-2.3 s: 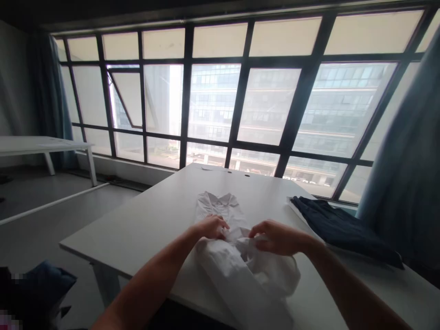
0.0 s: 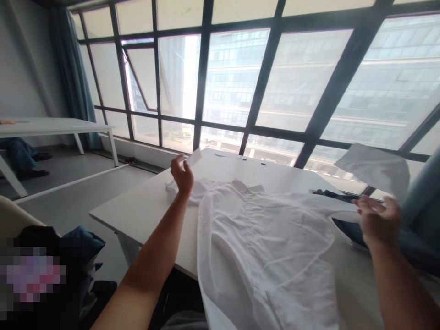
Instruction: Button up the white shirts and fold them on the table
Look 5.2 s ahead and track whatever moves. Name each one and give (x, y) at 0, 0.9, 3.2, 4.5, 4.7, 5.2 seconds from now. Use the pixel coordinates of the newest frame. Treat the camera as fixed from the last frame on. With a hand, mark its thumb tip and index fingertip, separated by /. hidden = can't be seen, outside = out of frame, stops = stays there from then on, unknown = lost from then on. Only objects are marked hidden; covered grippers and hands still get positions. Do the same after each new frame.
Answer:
white long-sleeved button shirt: (265, 252) (254, 257) (254, 246) (252, 248) (252, 249) (252, 252)
left hand: (184, 161)/(184, 155) (243, 222)/(248, 223) (238, 219)/(236, 223) (254, 210)/(250, 213) (253, 209)/(250, 213) (249, 212)/(250, 212)
right hand: (361, 194)/(358, 190) (245, 218)/(252, 228) (275, 223)/(272, 219) (253, 208)/(256, 215) stops

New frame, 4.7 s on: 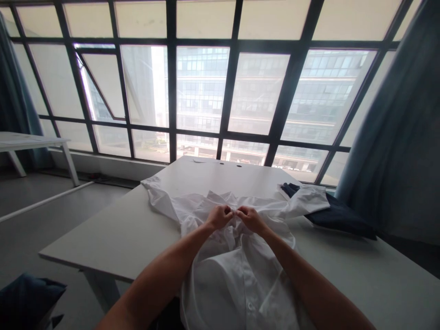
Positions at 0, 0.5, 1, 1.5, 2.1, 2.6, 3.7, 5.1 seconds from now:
left hand: (233, 213)/(231, 217) (230, 217)/(231, 217) (231, 233)/(225, 231) (220, 206)/(215, 218) (216, 201)/(218, 206) (220, 203)/(220, 205) (217, 211)/(218, 212) (212, 204)/(217, 203)
right hand: (236, 211)/(237, 217) (236, 214)/(236, 219) (241, 221)/(245, 226) (239, 207)/(243, 216) (246, 221)/(237, 205) (243, 207)/(247, 212) (253, 211)/(254, 217) (254, 198)/(251, 198)

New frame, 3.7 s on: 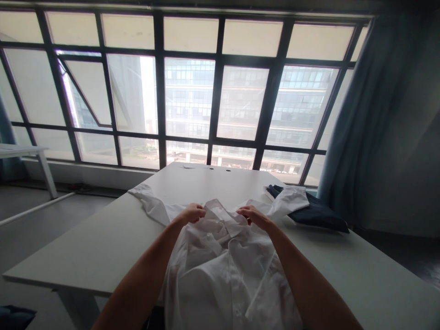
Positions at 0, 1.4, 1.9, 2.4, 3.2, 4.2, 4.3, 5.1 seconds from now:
white long-sleeved button shirt: (221, 257) (232, 258) (237, 259) (231, 260) (230, 217) (195, 175) (181, 185) (192, 192)
navy short-sleeved collared shirt: (317, 214) (317, 214) (317, 214) (317, 214) (317, 214) (317, 214) (317, 214) (300, 188)
left hand: (203, 215)/(204, 216) (199, 208)/(203, 208) (204, 208)/(206, 208) (203, 203)/(205, 202) (204, 237)/(202, 225) (187, 202)/(180, 197) (185, 198)/(178, 194) (195, 216)/(191, 209)
right hand: (237, 212)/(239, 219) (237, 200)/(236, 200) (242, 199)/(243, 199) (240, 198)/(237, 195) (263, 228)/(257, 217) (213, 202)/(210, 198) (223, 204)/(220, 200) (285, 177)/(283, 179)

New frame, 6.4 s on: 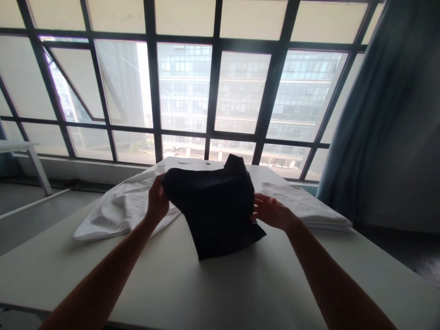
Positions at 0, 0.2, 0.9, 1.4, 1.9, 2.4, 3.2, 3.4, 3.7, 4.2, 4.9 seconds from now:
navy short-sleeved collared shirt: (217, 206) (229, 257) (229, 256) (230, 256) (227, 263) (225, 263) (226, 270) (226, 271) (225, 271) (225, 274) (227, 276)
left hand: (173, 184)/(176, 181) (191, 200)/(194, 195) (202, 228)/(198, 232) (213, 240)/(218, 228) (161, 181)/(159, 187) (217, 227)/(215, 223) (213, 228)/(214, 227) (213, 229)/(214, 229) (213, 229)/(214, 232) (220, 236)/(220, 237) (218, 245)/(207, 249)
right hand: (257, 197)/(243, 197) (247, 204)/(245, 209) (245, 228)/(239, 227) (236, 218)/(234, 216) (225, 226)/(224, 224) (219, 220)/(219, 222) (219, 224)/(219, 228) (219, 226)/(219, 229) (219, 227)/(218, 229) (222, 231)/(223, 232) (216, 222)/(221, 223)

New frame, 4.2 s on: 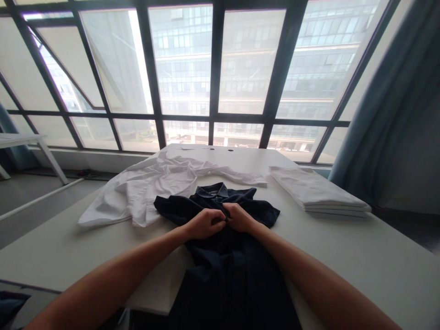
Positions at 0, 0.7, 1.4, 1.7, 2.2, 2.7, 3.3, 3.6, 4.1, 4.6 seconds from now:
left hand: (222, 224)/(222, 225) (219, 233)/(208, 237) (216, 212)/(213, 217) (213, 216)/(213, 218) (212, 221)/(210, 223) (209, 225)/(208, 226) (210, 223)/(210, 227) (214, 222)/(208, 226) (215, 217)/(212, 223) (204, 203)/(203, 204)
right hand: (225, 218)/(226, 219) (217, 210)/(224, 210) (219, 210)/(219, 213) (221, 212)/(221, 216) (220, 220)/(222, 223) (219, 225)/(216, 227) (219, 220)/(215, 220) (219, 219)/(216, 221) (221, 217)/(224, 223) (227, 204)/(235, 213)

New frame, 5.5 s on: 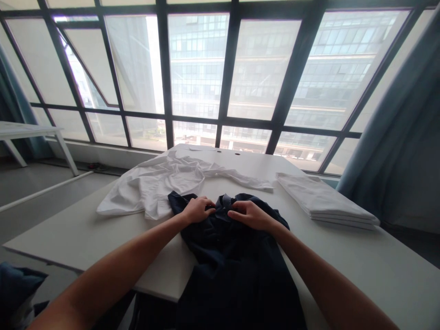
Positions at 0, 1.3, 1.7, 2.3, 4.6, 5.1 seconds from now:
navy short-sleeved collared shirt: (234, 260) (234, 257) (234, 257) (233, 253) (160, 176) (160, 185)
left hand: (215, 210)/(215, 209) (207, 197)/(202, 197) (200, 195)/(198, 194) (217, 210)/(212, 204) unknown
right hand: (229, 217)/(233, 217) (248, 202)/(245, 198) (236, 211)/(239, 209) (245, 207)/(247, 207) (220, 147)/(226, 141) (288, 194)/(294, 189)

